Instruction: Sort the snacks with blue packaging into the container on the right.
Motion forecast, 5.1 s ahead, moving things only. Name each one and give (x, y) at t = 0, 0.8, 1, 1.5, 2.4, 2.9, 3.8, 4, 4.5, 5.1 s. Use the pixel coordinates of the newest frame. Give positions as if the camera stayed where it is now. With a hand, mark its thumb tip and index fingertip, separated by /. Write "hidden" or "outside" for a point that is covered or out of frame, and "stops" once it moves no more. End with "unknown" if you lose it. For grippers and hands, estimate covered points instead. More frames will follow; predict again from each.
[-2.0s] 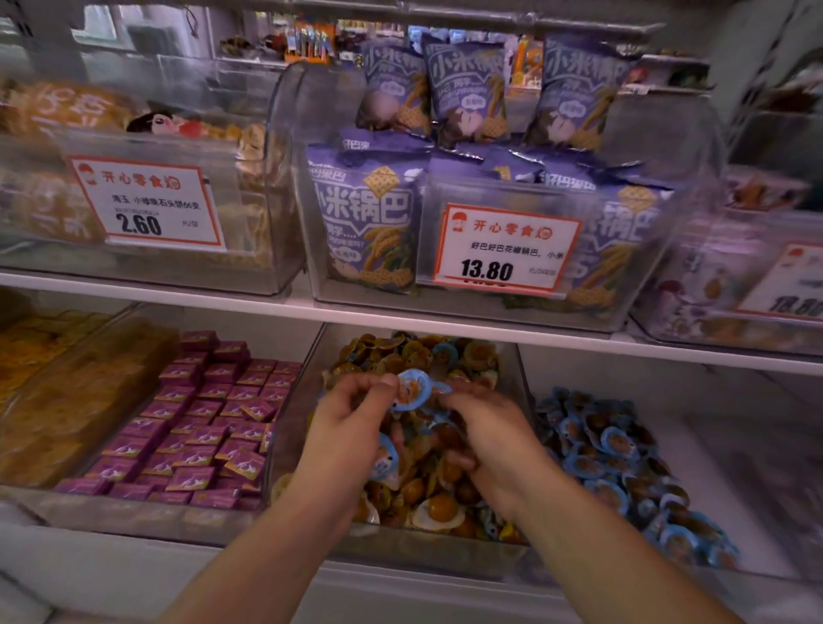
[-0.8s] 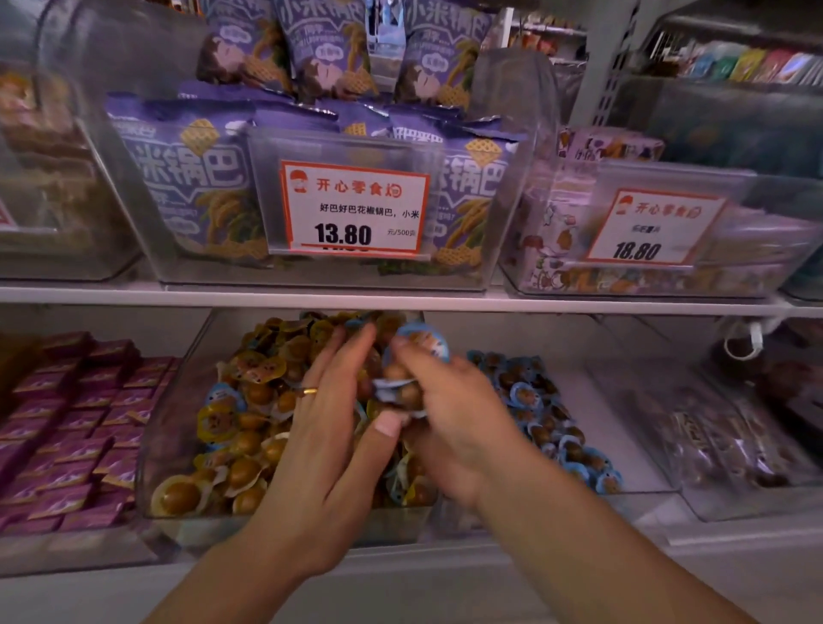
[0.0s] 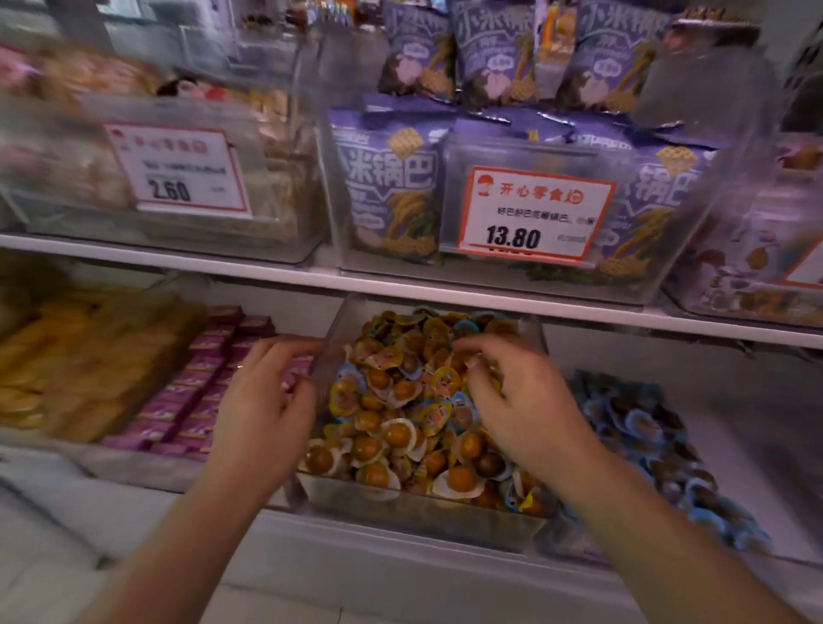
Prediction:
blue egg snack pack: hidden hidden (336, 409) (354, 389) (387, 351) (412, 390) (358, 391) (358, 394) stops
left hand: (309, 379)/(326, 348) (288, 379)/(304, 348) (293, 379)/(311, 353) (304, 385)/(321, 359) (338, 381)/(361, 358) (411, 371)/(431, 373) (376, 374)/(391, 379) (377, 376)/(391, 379) (378, 377)/(385, 373) (377, 375)/(384, 373)
right hand: (470, 357)/(449, 342) (392, 416)/(409, 403) (407, 396)/(403, 385) (342, 420)/(335, 395) (394, 372)/(384, 356) (437, 353)/(429, 343) (413, 374)/(430, 356) (438, 370)/(439, 367) (453, 357)/(447, 355) (417, 384)/(416, 365)

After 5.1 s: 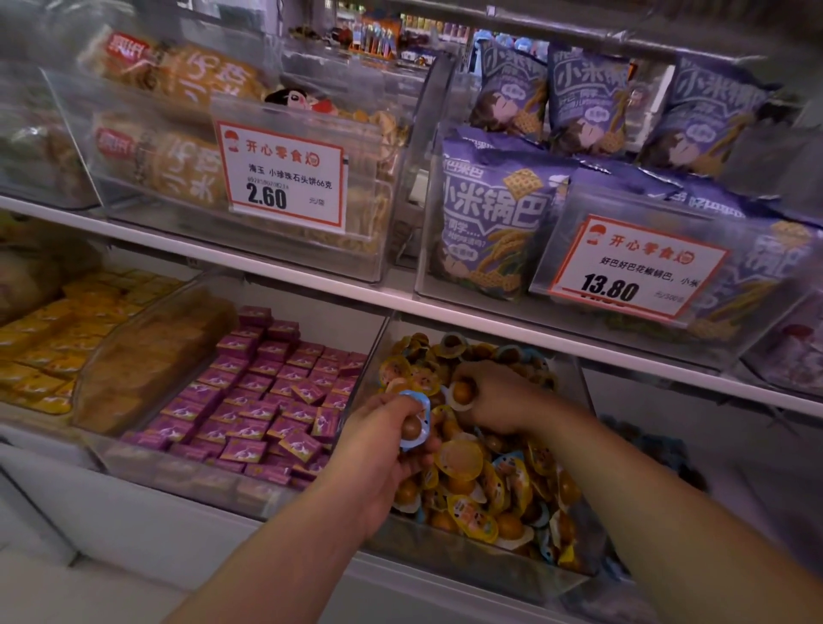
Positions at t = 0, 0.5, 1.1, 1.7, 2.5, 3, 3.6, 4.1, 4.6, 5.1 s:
blue egg snack pack: (411, 422) (410, 423) (445, 421) (431, 427) (573, 443) hidden hidden hidden hidden hidden
left hand: (419, 401)/(422, 399) (414, 402)/(417, 398) (446, 383)/(448, 400) (434, 401)/(442, 400) (597, 448)/(584, 395) (534, 443)/(543, 430) (530, 511)/(517, 439) (455, 464)/(463, 459) (481, 475)/(484, 431) (444, 392)/(443, 378)
right hand: (449, 413)/(449, 393) (405, 390)/(408, 379) (457, 426)/(456, 394) (515, 397)/(488, 369) (580, 391)/(518, 397) (668, 449)/(657, 457) (522, 505)/(504, 448) (521, 462)/(511, 425) (480, 483)/(477, 432) (469, 445)/(465, 426)

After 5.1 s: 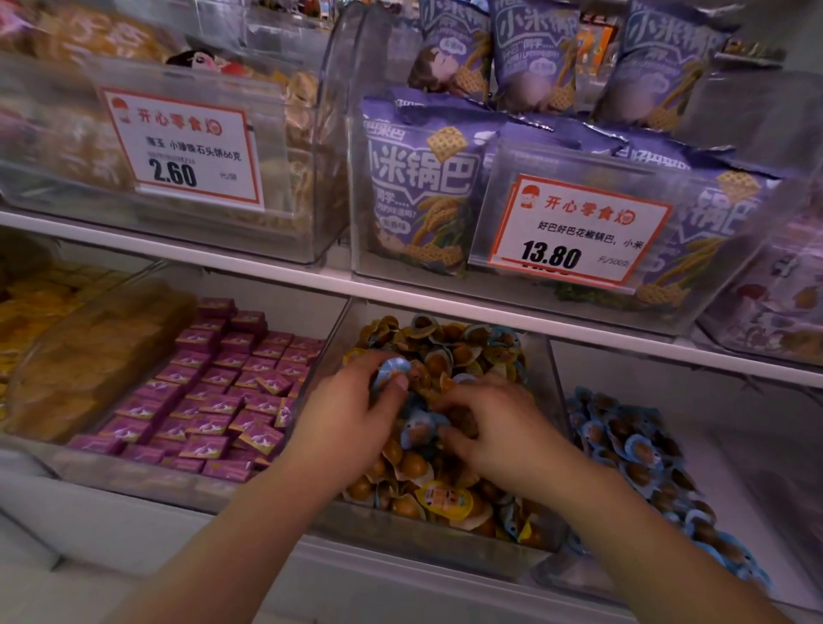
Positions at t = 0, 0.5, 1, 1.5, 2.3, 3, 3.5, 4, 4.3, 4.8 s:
blue egg snack pack: (391, 374) (368, 374) (392, 399) (362, 392) (361, 395) (376, 370) (569, 423) hidden hidden hidden
blue egg snack pack: hidden hidden hidden (405, 407) (412, 416) (452, 409) (626, 414) hidden hidden hidden
left hand: (402, 376)/(405, 361) (379, 383)/(388, 367) (393, 371)/(404, 375) (373, 372)/(377, 351) (383, 377)/(383, 354) (414, 370)/(396, 334) (591, 488)/(567, 374) (536, 493)/(534, 434) (481, 462)/(481, 438) (538, 518)/(522, 449)
right hand: (433, 427)/(430, 409) (393, 431)/(390, 408) (452, 333)/(439, 322) (458, 368)/(456, 347) (411, 437)/(403, 408) (455, 368)/(412, 374) (548, 397)/(521, 383) (583, 387)/(583, 361) (526, 438)/(506, 400) (531, 457)/(509, 456)

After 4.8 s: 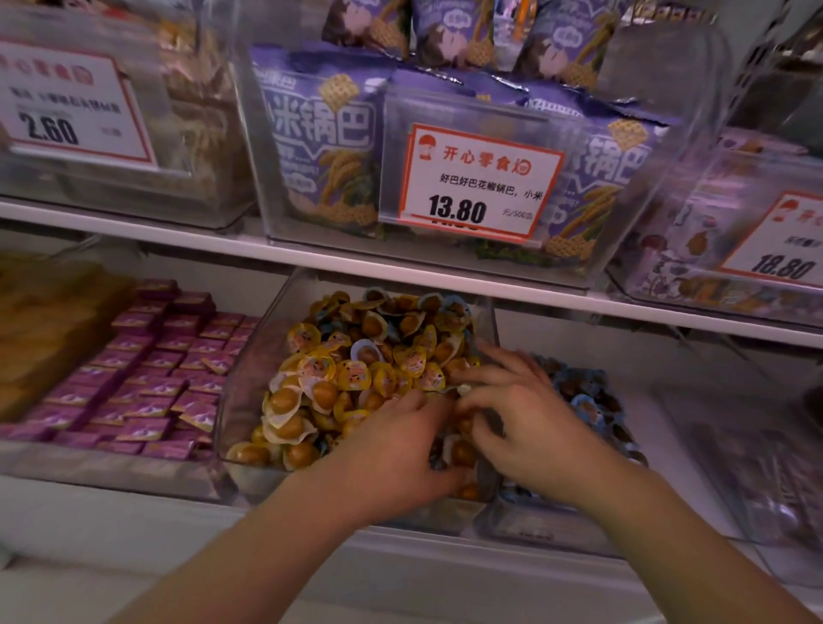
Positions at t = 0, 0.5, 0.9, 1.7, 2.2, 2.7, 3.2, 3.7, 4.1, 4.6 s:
bunch of blue egg snack packs: hidden hidden (397, 354) (384, 400) (362, 355) (319, 373) (330, 356) (344, 378) (333, 374) (328, 374)
left hand: (475, 473)/(465, 411) (432, 436)/(437, 425) (372, 352)/(374, 350) (386, 404)/(395, 354) (388, 397)/(398, 376) (325, 350)/(339, 350) (328, 335)/(336, 324) (344, 355)/(352, 345) (333, 351)/(340, 342) (328, 351)/(330, 339)
right hand: (470, 417)/(450, 418) (487, 379)/(464, 383) (475, 377)/(454, 379) (434, 433)/(426, 436) (437, 446)/(427, 433) (392, 397)/(424, 429) (415, 336)/(394, 342) (441, 446)/(454, 430) (406, 456)/(429, 410) (376, 383)/(381, 365)

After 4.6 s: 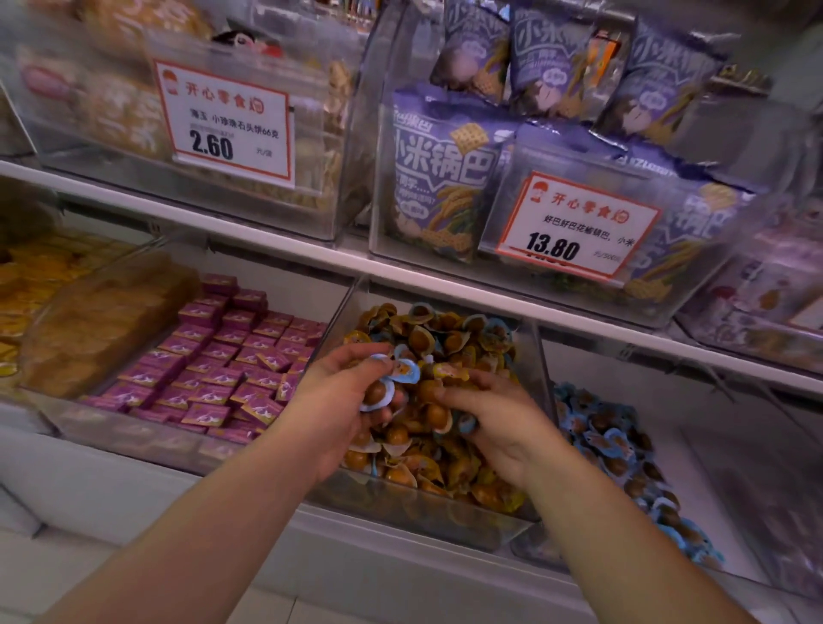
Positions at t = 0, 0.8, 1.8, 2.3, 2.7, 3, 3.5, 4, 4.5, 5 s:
bunch of blue egg snack packs: (388, 382) (349, 349) (555, 400) (653, 426) hidden hidden hidden hidden hidden hidden
bunch of blue egg snack packs: hidden hidden hidden hidden hidden hidden hidden (434, 392) (410, 418) (375, 370)
left hand: (391, 360)/(392, 349) (361, 332)/(360, 320) (567, 451)/(556, 352) (493, 403)/(511, 380) (419, 375)/(431, 360) (368, 382)/(381, 367) (370, 393)/(392, 379) (423, 413)/(422, 364) (424, 424)/(413, 407) (384, 367)/(391, 347)
right hand: (429, 395)/(431, 378) (378, 402)/(380, 386) (543, 359)/(514, 360) (665, 383)/(649, 385) (591, 348)/(577, 343) (444, 414)/(449, 374) (417, 446)/(419, 406) (430, 376)/(418, 359) (446, 400)/(440, 369) (413, 396)/(416, 374)

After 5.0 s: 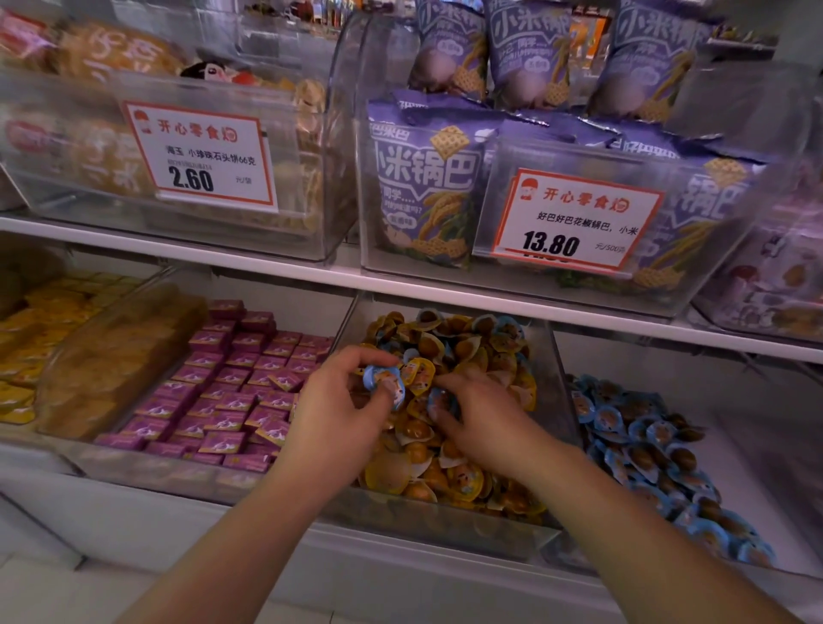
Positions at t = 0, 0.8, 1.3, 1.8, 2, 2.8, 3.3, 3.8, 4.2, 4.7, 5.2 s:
bunch of blue egg snack packs: (383, 385) (442, 393) (388, 393) (394, 403) (395, 393) (382, 395) (492, 401) (636, 407) hidden hidden hidden
blue egg snack pack: hidden hidden hidden (462, 376) (415, 400) hidden hidden hidden hidden hidden hidden
blue egg snack pack: hidden hidden hidden hidden hidden (441, 375) (487, 385) (546, 398) (565, 399) hidden hidden
left hand: (393, 380)/(397, 360) (426, 363)/(452, 366) (398, 367)/(407, 365) (398, 375)/(408, 366) (423, 358)/(433, 368) (382, 359)/(396, 357) (508, 399)/(508, 351) (564, 417)/(553, 397) (575, 418)/(562, 395) (506, 387)/(514, 381) (355, 394)/(360, 347)
right hand: (427, 406)/(427, 382) (452, 360)/(429, 353) (491, 442)/(478, 420) (451, 371)/(447, 361) (402, 395)/(386, 367) (431, 384)/(417, 365) (501, 346)/(442, 362) (616, 371)/(611, 375) (630, 353)/(603, 371) (644, 407)/(635, 395) (455, 315)/(472, 318)

